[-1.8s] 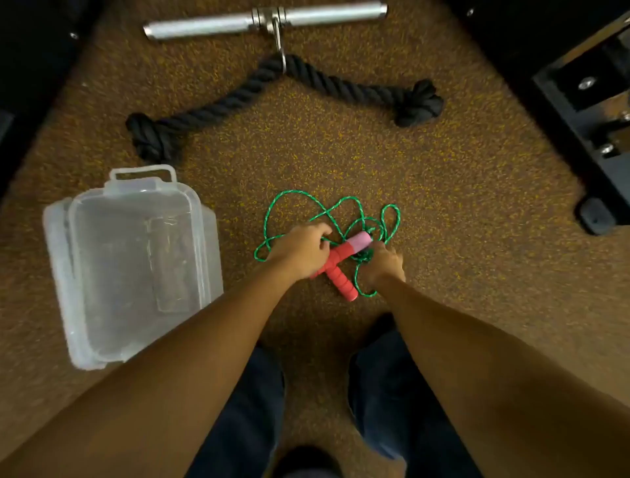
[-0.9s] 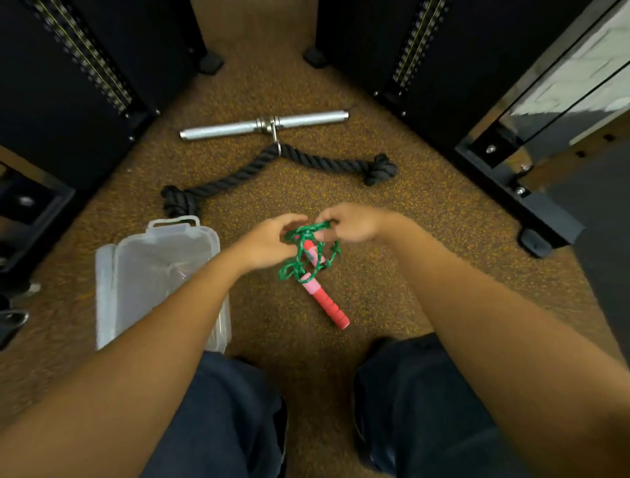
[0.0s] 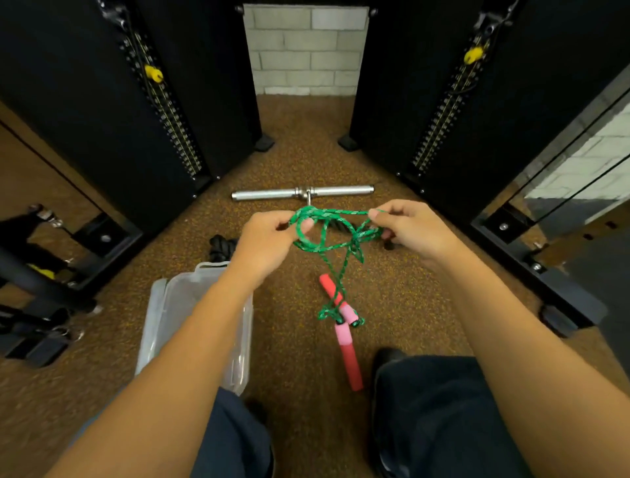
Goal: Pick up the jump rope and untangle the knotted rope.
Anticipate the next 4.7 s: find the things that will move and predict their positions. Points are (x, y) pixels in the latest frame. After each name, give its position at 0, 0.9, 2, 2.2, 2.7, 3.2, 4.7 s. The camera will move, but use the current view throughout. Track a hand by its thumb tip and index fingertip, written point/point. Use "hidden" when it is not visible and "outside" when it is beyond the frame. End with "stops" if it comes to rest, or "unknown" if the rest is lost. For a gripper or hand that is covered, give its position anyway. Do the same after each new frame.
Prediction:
green jump rope with red and pink handles: (336, 256) (322, 271) (307, 273) (311, 274) (306, 288) (304, 276) (310, 275)
left hand: (312, 221)/(316, 226) (310, 232)/(317, 241) (298, 222)/(299, 240) (292, 228)/(297, 244) (290, 209)/(295, 219) (306, 201)/(337, 215) (310, 223)/(313, 224)
right hand: (366, 210)/(368, 221) (324, 223)/(322, 224) (343, 208)/(343, 212) (378, 197)/(378, 203) (317, 232)/(311, 218) (316, 190)/(308, 192) (338, 193)/(317, 202)

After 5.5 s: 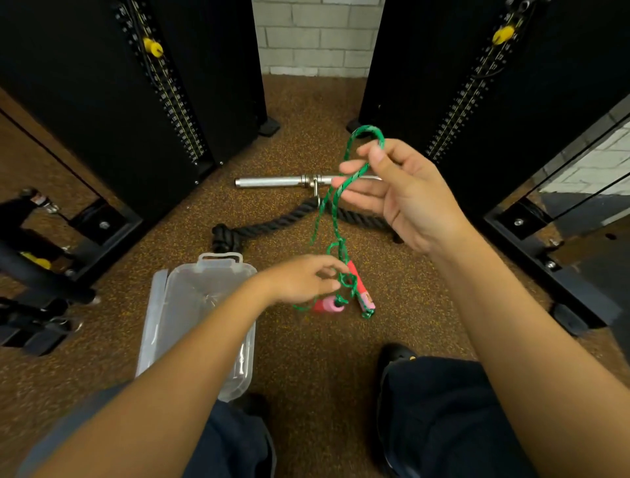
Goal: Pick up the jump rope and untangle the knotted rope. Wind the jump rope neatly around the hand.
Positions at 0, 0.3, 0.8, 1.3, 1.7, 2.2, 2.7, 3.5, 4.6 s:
green jump rope with red and pink handles: (340, 246) (331, 242) (338, 260) (334, 265) (334, 264) (323, 258) (328, 268) (317, 284) (313, 287)
left hand: (342, 283)/(350, 272) (335, 250)/(322, 233) (335, 236)/(337, 246) (319, 201)/(332, 208) (345, 244)/(339, 260) (305, 202)/(307, 234) (330, 217)/(331, 238) (340, 216)/(337, 261) (299, 169)/(325, 176)
right hand: (368, 148)/(357, 153) (365, 152)/(353, 156) (353, 176)/(337, 174) (333, 239)/(342, 249) (352, 197)/(345, 209) (359, 213)/(360, 231) (360, 204)/(368, 187) (350, 196)/(349, 211) (300, 301)/(304, 294)

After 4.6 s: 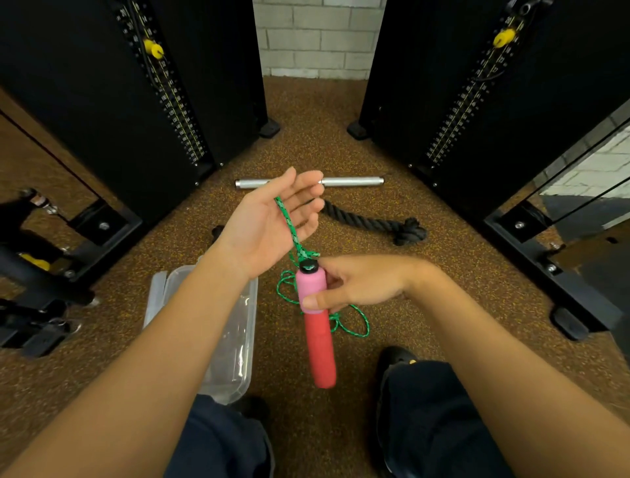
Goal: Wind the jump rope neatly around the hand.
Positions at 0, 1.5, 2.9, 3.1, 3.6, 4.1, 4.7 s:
green jump rope with red and pink handles: (312, 291) (308, 272) (309, 266) (300, 256) (300, 258) (303, 265) (314, 271)
left hand: (299, 172)/(325, 179) (283, 171)/(324, 169) (286, 178)/(308, 163) (280, 177)/(296, 167) (291, 175)/(323, 166) (321, 195)/(333, 186) (325, 189)/(373, 255)
right hand: (299, 305)/(303, 297) (311, 237)/(316, 245) (308, 227)/(311, 238) (301, 236)/(308, 247) (302, 247)/(306, 252) (304, 247)/(318, 246) (333, 203)/(337, 211)

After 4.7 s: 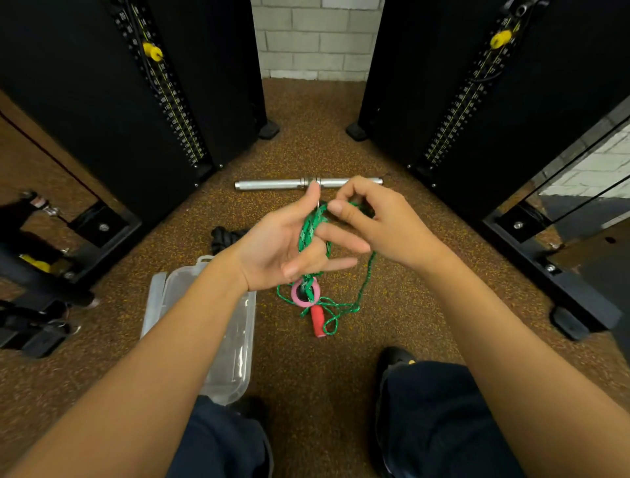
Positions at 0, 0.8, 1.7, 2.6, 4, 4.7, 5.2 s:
green jump rope with red and pink handles: (310, 271) (302, 270) (296, 269) (295, 250) (308, 260) (304, 255) (303, 255)
left hand: (321, 190)/(369, 255) (320, 197)/(338, 254) (321, 209)/(327, 243) (304, 202)/(309, 177) (325, 196)/(343, 221) (323, 202)/(312, 228) (313, 203)/(317, 224)
right hand: (330, 203)/(334, 211) (308, 245)/(314, 235) (315, 225)/(291, 214) (296, 247)/(292, 245) (315, 234)/(318, 231) (320, 206)/(301, 227) (320, 208)/(316, 225)

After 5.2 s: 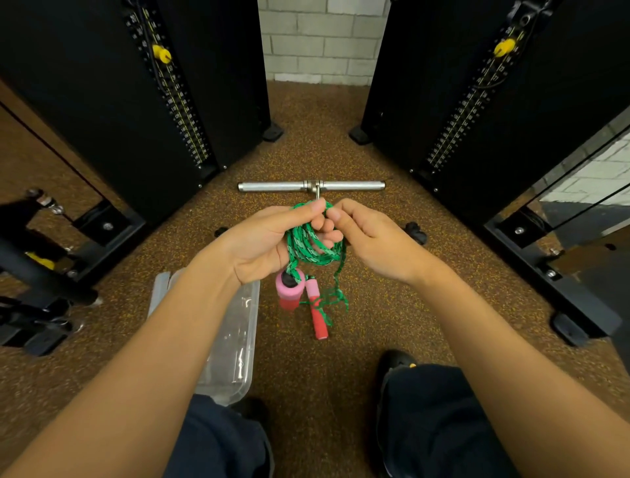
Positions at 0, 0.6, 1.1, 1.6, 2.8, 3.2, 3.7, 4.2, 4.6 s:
green jump rope with red and pink handles: (310, 256) (289, 239) (311, 258) (307, 240) (316, 249) (292, 224) (288, 222) (308, 244) (329, 259)
left hand: (322, 205)/(325, 226) (298, 194)/(307, 177) (340, 205)/(344, 248) (299, 163)/(304, 196) (340, 237)/(327, 245) (307, 197)/(299, 216) (302, 188)/(309, 203) (333, 214)/(338, 235) (351, 220)/(379, 238)
right hand: (328, 210)/(323, 227) (307, 254)/(307, 260) (331, 218)/(336, 218) (326, 232)/(324, 255) (343, 214)/(337, 226) (363, 236)/(361, 240) (370, 280)/(383, 251) (337, 213)/(331, 214) (338, 200)/(334, 210)

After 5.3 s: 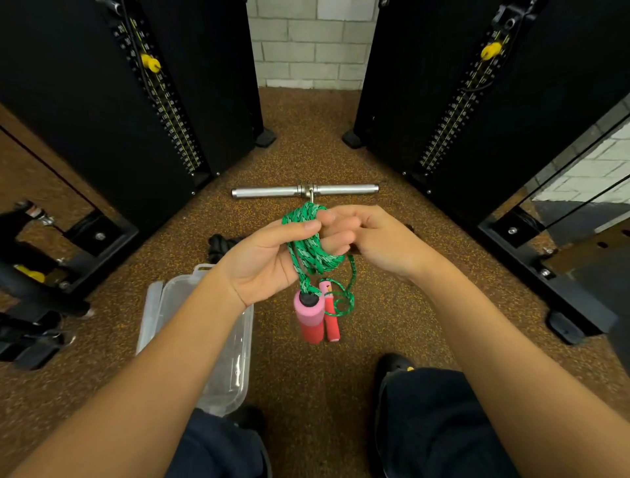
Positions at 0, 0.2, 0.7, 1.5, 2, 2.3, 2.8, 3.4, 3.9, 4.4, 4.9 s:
green jump rope with red and pink handles: (313, 258) (309, 249) (287, 241) (318, 254) (292, 221) (306, 235) (300, 252) (289, 253) (275, 241) (294, 255) (311, 262)
left hand: (324, 228)/(345, 221) (303, 202)/(337, 196) (299, 205)/(304, 191) (316, 195)/(317, 233) (315, 203)/(336, 211) (328, 229)/(314, 249) (334, 245)/(314, 265) (308, 213)/(304, 233) (280, 189)/(278, 206) (307, 209)/(303, 225) (330, 223)/(338, 248)
right hand: (327, 225)/(307, 234) (317, 232)/(320, 256) (304, 251)/(309, 257) (328, 218)/(312, 221) (310, 247)/(307, 249) (320, 241)/(320, 239) (319, 234)/(315, 230) (325, 247)/(314, 224) (339, 242)/(361, 241) (323, 242)/(317, 213) (326, 219)/(323, 223)

